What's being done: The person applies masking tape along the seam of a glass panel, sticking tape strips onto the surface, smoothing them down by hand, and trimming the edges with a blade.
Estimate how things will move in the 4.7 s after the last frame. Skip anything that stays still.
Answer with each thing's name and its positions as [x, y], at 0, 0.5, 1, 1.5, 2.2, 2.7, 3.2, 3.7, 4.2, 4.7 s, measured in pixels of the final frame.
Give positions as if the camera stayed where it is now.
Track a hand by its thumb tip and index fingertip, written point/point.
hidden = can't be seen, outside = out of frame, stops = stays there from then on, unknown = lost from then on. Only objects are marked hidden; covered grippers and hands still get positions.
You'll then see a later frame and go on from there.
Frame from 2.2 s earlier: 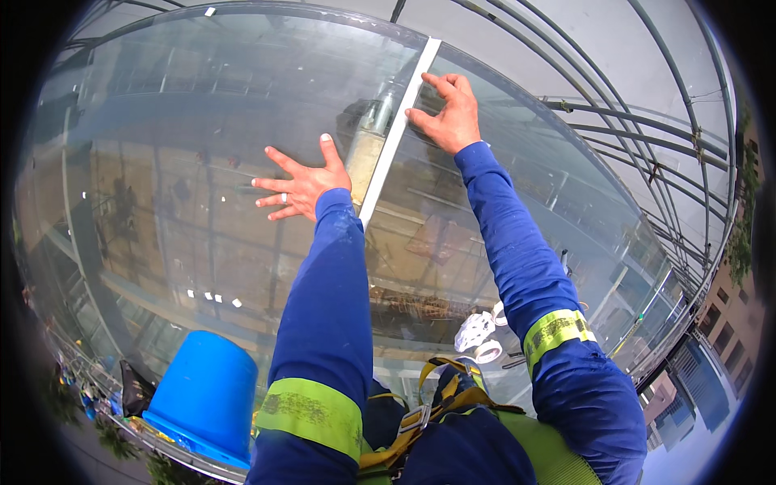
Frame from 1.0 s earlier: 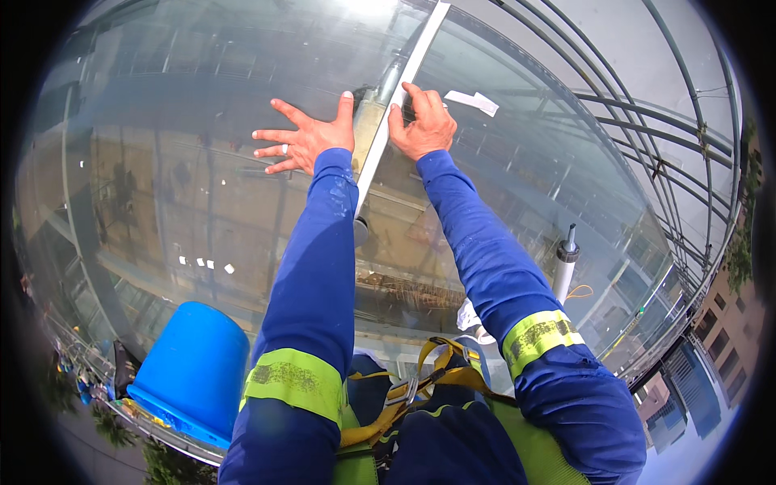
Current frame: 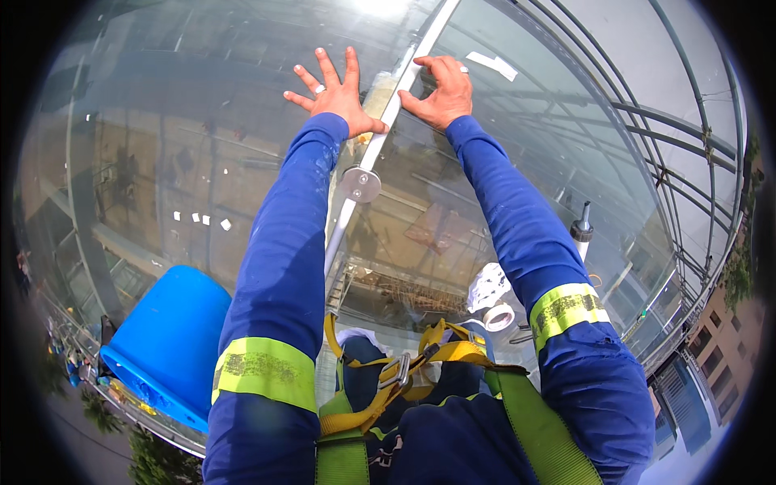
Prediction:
crumpled white rag: [487, 286] [487, 286] [487, 286] [487, 286] [487, 286] [487, 286] [487, 286] [487, 286] [479, 282] [529, 215]
left hand: [383, 124]/[349, 49] [376, 133]/[353, 51] [367, 148]/[353, 65] [361, 158]/[354, 69] [361, 162]/[354, 72] [372, 168]/[354, 77] [345, 244]/[330, 221] [334, 323]/[320, 316] [344, 357]/[327, 347] [344, 356]/[329, 345]
right hand: [405, 89]/[418, 63] [395, 109]/[409, 73] [395, 110]/[408, 72] [395, 105]/[409, 71] [403, 93]/[420, 64] [408, 92]/[427, 65] [412, 96]/[425, 63] [512, 278]/[516, 266] [490, 293]/[459, 267] [535, 222]/[547, 203]

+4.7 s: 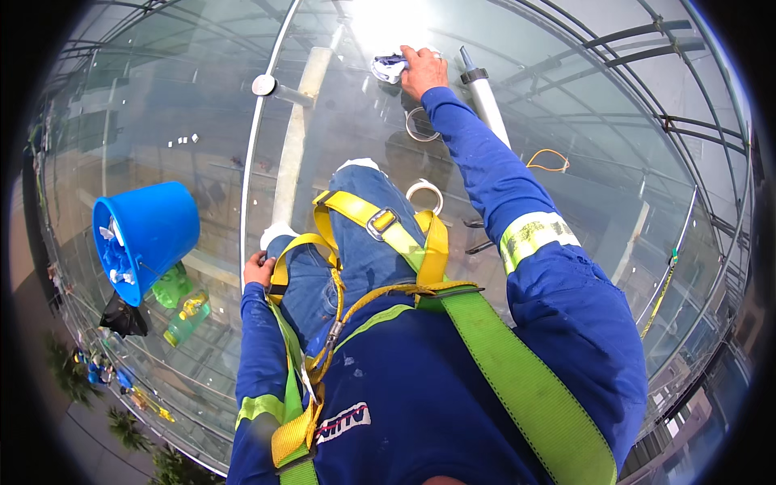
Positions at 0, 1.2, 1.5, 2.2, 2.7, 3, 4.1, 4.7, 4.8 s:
masking tape roll: [423, 198] [424, 174] [470, 89] [472, 95] stops
crumpled white rag: [390, 68] [412, 45] stops
left hand: [274, 258]/[265, 250] [266, 215]/[277, 223] [259, 210]/[273, 213] [253, 238]/[253, 232] unknown
right hand: [404, 75]/[404, 54] [443, 166]/[440, 153] [483, 96]/[491, 87] [427, 146]/[436, 126] [239, 265]/[215, 225] [216, 347]/[182, 327] [210, 414]/[194, 396] [215, 422]/[200, 402] [217, 428]/[201, 408]

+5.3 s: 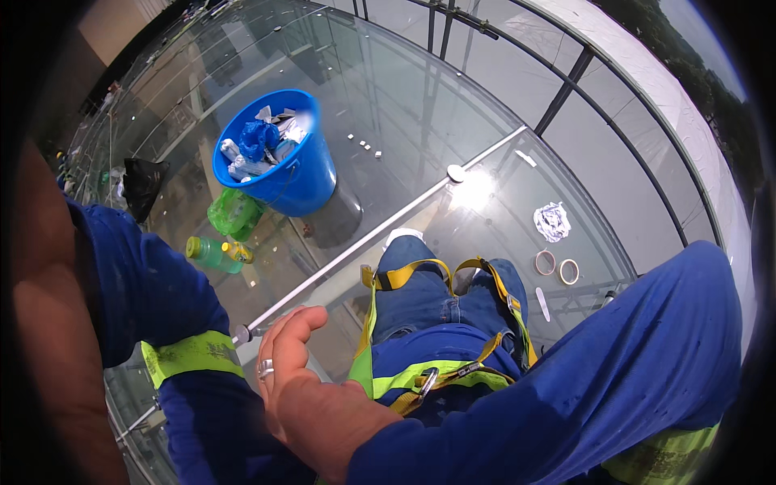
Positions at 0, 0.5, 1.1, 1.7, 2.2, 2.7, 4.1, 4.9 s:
masking tape roll: [546, 262] [546, 262] [546, 262] [546, 262] [546, 262] [546, 262] [518, 221] [493, 143]
right hand: [393, 333]/[391, 297] [482, 374]/[466, 330] [493, 340]/[497, 317] [502, 321]/[503, 306] [541, 259]/[540, 250] [560, 311]/[559, 307] [516, 229]/[529, 217] [505, 145]/[504, 149]

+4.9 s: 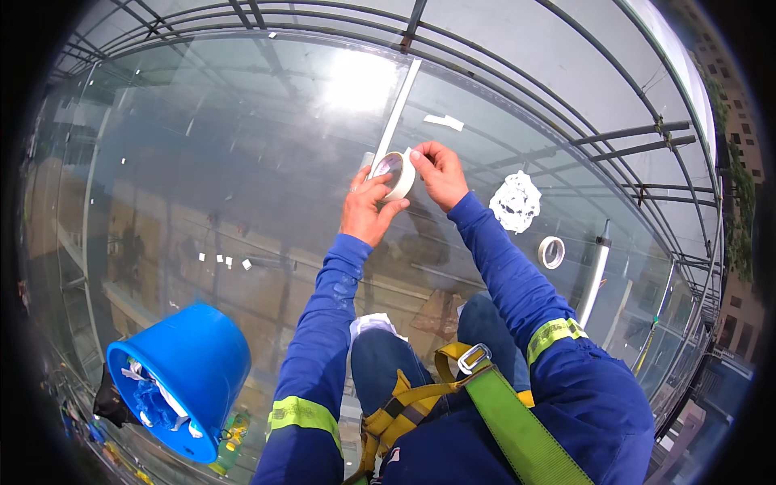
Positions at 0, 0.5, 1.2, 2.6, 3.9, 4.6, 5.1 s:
masking tape roll: [393, 177] [373, 197] [378, 178] [379, 183] [357, 209] [361, 263] [388, 270]
left hand: [404, 204]/[391, 194] [385, 191]/[373, 193] [389, 181]/[378, 172] [388, 183]/[378, 173] [363, 201]/[353, 203] [365, 225]/[359, 224] [368, 233]/[358, 233]
right hand: [412, 153]/[410, 154] [442, 61]/[444, 60] [426, 64]/[442, 54] [414, 99]/[426, 99] [407, 109]/[427, 88] [363, 243]/[371, 235] [358, 261]/[358, 261]

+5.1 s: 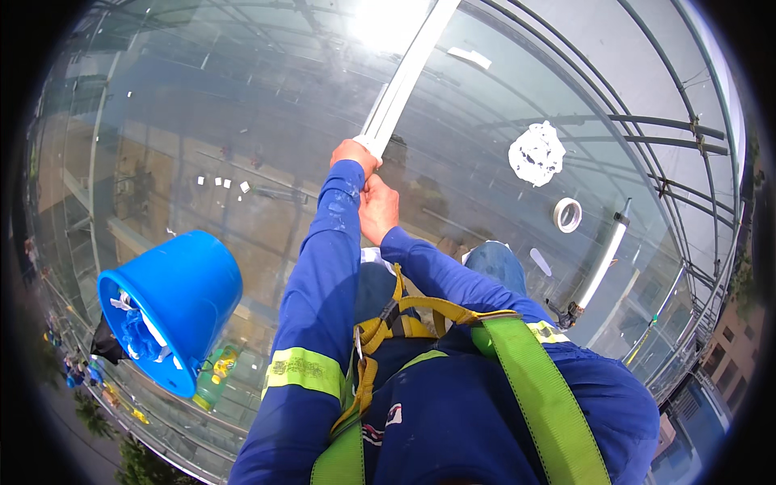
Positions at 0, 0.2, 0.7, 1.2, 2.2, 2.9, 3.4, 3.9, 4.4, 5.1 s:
masking tape roll: [394, 201] [404, 205] [388, 225] [388, 225] [388, 225] [388, 225] [388, 225] [399, 223] [488, 350] [456, 477]
small flat white strip: [461, 53] [461, 53] [461, 53] [461, 53] [461, 53] [461, 53] [454, 53] [485, 145] stops
left hand: [377, 160]/[367, 159] [375, 161]/[370, 166] [375, 163]/[369, 166] [378, 160]/[373, 166] [381, 186]/[376, 197] [374, 191]/[370, 198] [376, 189]/[370, 196] [389, 217]/[387, 207] [446, 338]/[447, 272] [439, 471]/[431, 472]
right hand: [361, 188]/[363, 187] [375, 212]/[380, 201] [386, 136]/[398, 141] [385, 135]/[398, 140] [376, 142]/[398, 145] [385, 112]/[407, 96] [445, 63]/[455, 42] [456, 195]/[467, 165] [495, 341]/[502, 325] [462, 447]/[457, 461]

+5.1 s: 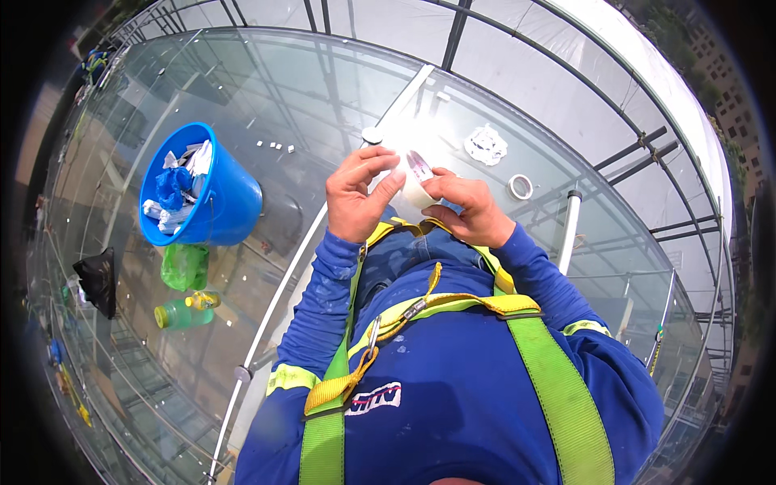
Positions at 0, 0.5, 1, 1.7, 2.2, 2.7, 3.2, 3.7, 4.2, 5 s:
masking tape roll: [418, 181] [464, 127] [508, 94] [458, 58] [416, 66] [376, 116] [375, 122] [376, 123] [379, 123] [383, 124]
left hand: [402, 179]/[392, 154] [429, 114]/[438, 87] [483, 91]/[481, 81] [449, 65]/[443, 56] [418, 79]/[415, 76] [382, 109]/[377, 114] [381, 115]/[375, 120] stops
right hand: [429, 213]/[422, 196] [489, 164]/[475, 139] [528, 109]/[498, 96] [448, 69]/[441, 64] [422, 61]/[421, 66] [424, 66]/[427, 69] [422, 66]/[426, 69] [423, 66]/[426, 67] [421, 68]/[424, 71] [410, 77]/[423, 64]

